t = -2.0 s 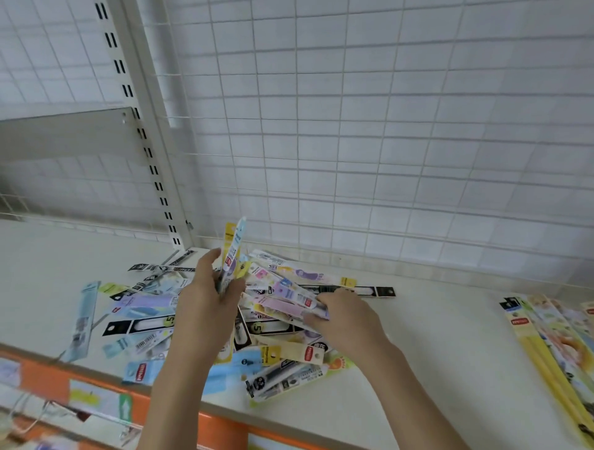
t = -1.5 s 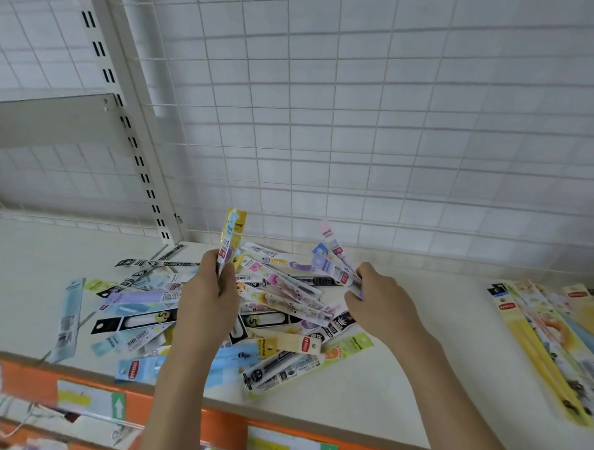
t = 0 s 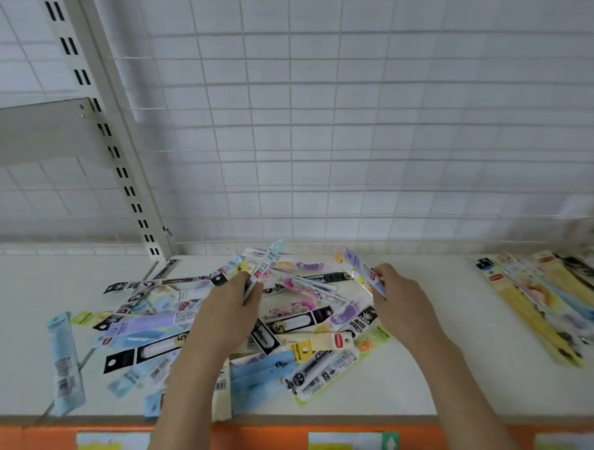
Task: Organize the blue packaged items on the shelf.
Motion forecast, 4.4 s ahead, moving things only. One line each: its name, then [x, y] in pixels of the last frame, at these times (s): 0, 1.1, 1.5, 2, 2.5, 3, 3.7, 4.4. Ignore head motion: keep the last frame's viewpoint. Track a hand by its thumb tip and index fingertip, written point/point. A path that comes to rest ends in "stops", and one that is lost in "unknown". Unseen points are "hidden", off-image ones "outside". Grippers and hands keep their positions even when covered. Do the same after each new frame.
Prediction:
bunch of blue, yellow and black refill packs: [261, 271] [203, 256] [245, 250] [320, 244] [323, 249] [303, 237] [328, 228] [366, 245]
bunch of purple and pink refill packs: [365, 274] [291, 259] [367, 226] [413, 249] [409, 268] [405, 273] [415, 267] [428, 277]
left hand: [260, 278]/[252, 298] [202, 265]/[190, 289] [243, 257]/[234, 279] [319, 262]/[306, 259] [307, 248]/[305, 247] [304, 254]/[287, 246] [319, 238]/[311, 230] [358, 250]/[348, 246]
right hand: [373, 285]/[373, 279] [298, 268]/[306, 259] [355, 233]/[374, 249] [399, 257]/[408, 256] [408, 280]/[416, 286] [409, 285]/[407, 284] [422, 281]/[421, 286] [437, 290]/[441, 297]

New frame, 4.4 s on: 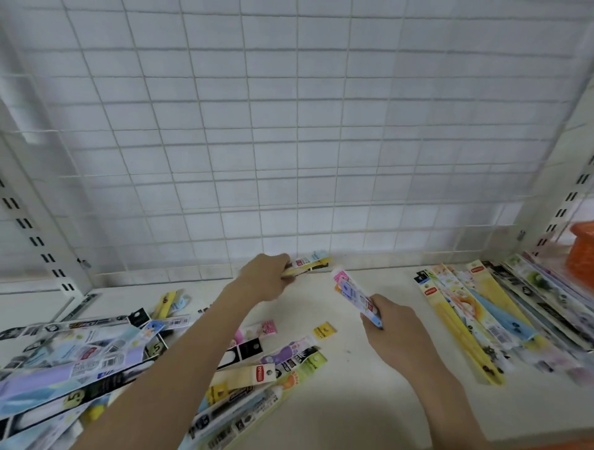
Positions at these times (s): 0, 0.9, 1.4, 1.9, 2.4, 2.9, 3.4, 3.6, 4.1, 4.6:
bunch of blue, yellow and black refill packs: [302, 265] [59, 335] [130, 322] [164, 314] [205, 334] [199, 324] [178, 333] [172, 340] [173, 332] [229, 341]
bunch of purple and pink refill packs: [358, 298] [208, 376] [284, 326] [338, 310] [384, 292] [377, 299] [396, 285] [395, 277] [394, 279] [370, 280]
left hand: [292, 272]/[283, 268] [75, 353]/[61, 360] [132, 337]/[120, 353] [166, 326]/[152, 343] [210, 362]/[185, 366] [177, 352]/[181, 357] [176, 358]/[182, 382] [187, 343]/[170, 409] [181, 361]/[158, 333] [258, 350]/[218, 389]
right hand: [366, 312]/[370, 320] [213, 383]/[218, 371] [292, 344]/[299, 352] [338, 329]/[340, 338] [365, 313]/[366, 315] [361, 321]/[350, 322] [367, 298]/[389, 309] [364, 297]/[370, 277] [367, 290]/[390, 300] [344, 301]/[360, 272]

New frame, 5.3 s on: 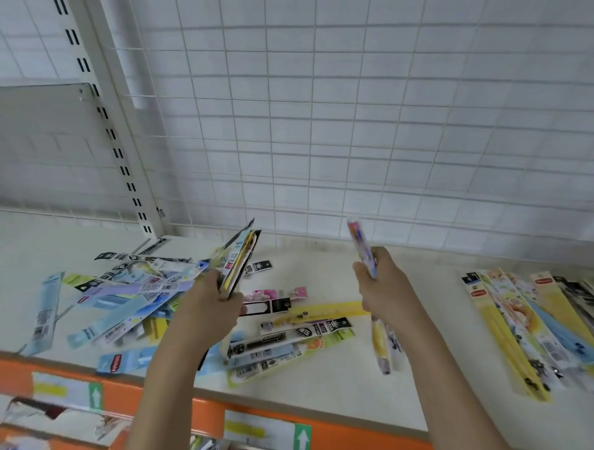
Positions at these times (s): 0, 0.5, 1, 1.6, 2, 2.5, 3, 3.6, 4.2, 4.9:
bunch of blue, yellow and black refill packs: [235, 266] [242, 273] [212, 242] [162, 244] [103, 228] [171, 239] [187, 218] [188, 238] [259, 291] [289, 272]
bunch of purple and pink refill packs: [366, 255] [344, 274] [348, 279] [302, 250] [247, 232] [274, 251] [324, 261] [316, 283] [380, 292] [362, 303]
left hand: [237, 292]/[234, 287] [233, 294]/[242, 288] [222, 257]/[214, 272] [174, 256]/[166, 269] [118, 244]/[95, 261] [171, 251]/[157, 261] [180, 237]/[169, 248] [185, 252]/[176, 262] [259, 307]/[241, 310] [283, 290]/[271, 298]
right hand: [354, 261]/[360, 265] [345, 287]/[352, 298] [345, 302]/[356, 302] [299, 271]/[328, 235] [243, 252]/[251, 259] [275, 268]/[273, 275] [321, 284]/[330, 291] [311, 305]/[317, 312] [365, 296]/[368, 316] [351, 318]/[368, 335]

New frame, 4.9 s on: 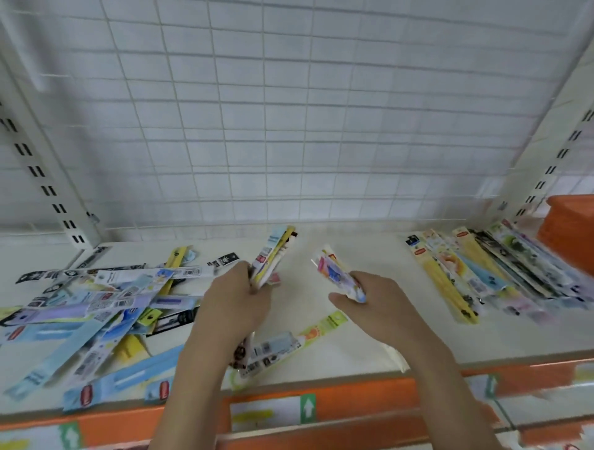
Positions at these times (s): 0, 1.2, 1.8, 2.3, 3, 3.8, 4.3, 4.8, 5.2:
bunch of blue, yellow and black refill packs: [269, 260] [243, 308] [247, 298] [290, 244] [294, 256] [325, 261] [365, 269] [424, 257] [452, 257]
bunch of purple and pink refill packs: [340, 276] [366, 271] [375, 260] [414, 230] [407, 240] [477, 238] [492, 243] [494, 248] [508, 261]
stack of assorted refill packs: [501, 269] [501, 269] [501, 269] [501, 269] [501, 269] [501, 269] [501, 269] [487, 269] [462, 273]
green refill pack with orange print: [292, 348] [349, 310] [378, 310] [405, 237] hidden hidden hidden hidden hidden
left hand: [265, 279]/[256, 288] [248, 335]/[244, 348] [260, 316]/[245, 332] [320, 269]/[290, 231] [328, 277]/[330, 289] [361, 276]/[357, 281] [402, 272]/[389, 270] [457, 258]/[462, 266] [499, 243]/[451, 239]
right hand: [331, 292]/[349, 303] [364, 284]/[373, 291] [382, 281]/[395, 281] [411, 241]/[424, 241] [409, 263]/[432, 274] [465, 262]/[474, 248] [498, 261]/[505, 237] [503, 243]/[505, 249] [545, 244]/[541, 249]

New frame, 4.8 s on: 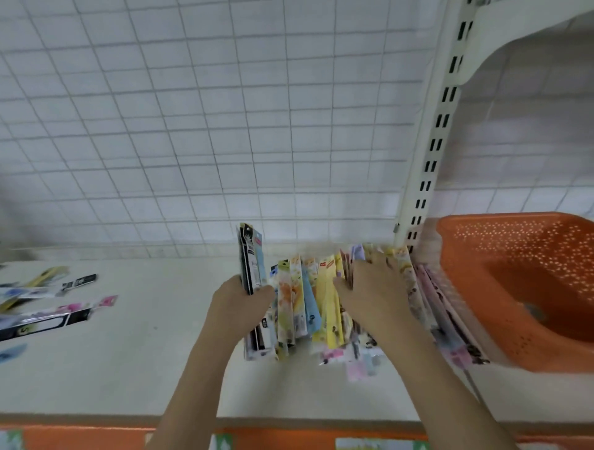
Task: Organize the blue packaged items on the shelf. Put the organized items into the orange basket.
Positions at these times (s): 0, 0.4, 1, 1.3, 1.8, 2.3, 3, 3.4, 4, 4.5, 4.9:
bunch of blue, yellow and black refill packs: [254, 286] [315, 286] [287, 285] stops
bunch of purple and pink refill packs: [353, 278] [362, 295] [362, 290] [362, 290] hidden hidden hidden hidden hidden hidden hidden
stack of assorted refill packs: [376, 302] [368, 304] [381, 283] stops
bunch of lilac, white and blue refill packs: hidden hidden hidden hidden outside outside outside outside [21, 276] outside [9, 245]
left hand: [265, 290]/[257, 300] [340, 273]/[299, 266] [215, 305]/[208, 295] [74, 332]/[79, 329] outside outside outside outside outside outside outside
right hand: [335, 273]/[351, 280] [383, 277]/[387, 282] [291, 271]/[290, 268] [166, 304]/[172, 297] [31, 328]/[38, 330] [50, 330]/[50, 335] outside outside outside outside outside

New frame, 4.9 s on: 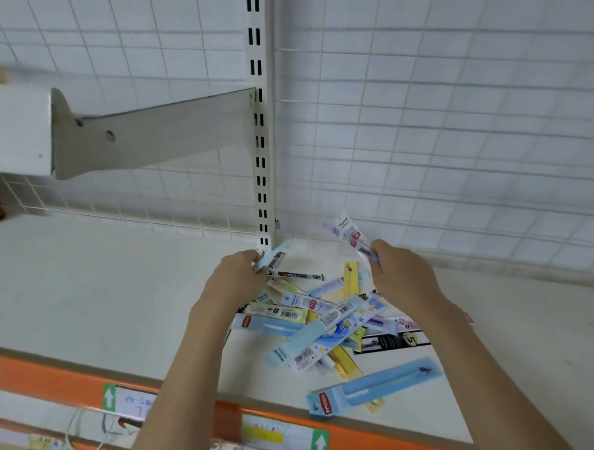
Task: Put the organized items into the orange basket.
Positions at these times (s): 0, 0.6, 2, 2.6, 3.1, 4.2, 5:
light blue refill pack: [272, 256] [300, 253] [228, 270] [245, 280] [343, 302] [341, 283] [275, 268]
bunch of lilac, white and blue refill packs: [354, 239] [371, 252] [315, 320] [352, 282] [447, 274] [445, 325] [372, 364]
wide blue refill pack: [375, 387] [375, 387] [375, 387] [375, 387] [375, 387] [375, 387] [348, 384]
left hand: [261, 263]/[261, 269] [287, 259]/[275, 270] [235, 284]/[216, 317] [249, 294]/[232, 328] [349, 330]/[327, 333] [341, 305]/[324, 305] [281, 297]/[270, 298]
right hand: [372, 251]/[377, 259] [382, 266]/[385, 277] [325, 322]/[322, 319] [358, 295]/[370, 297] [445, 287]/[454, 306] [445, 333]/[470, 362] [369, 390]/[393, 389]

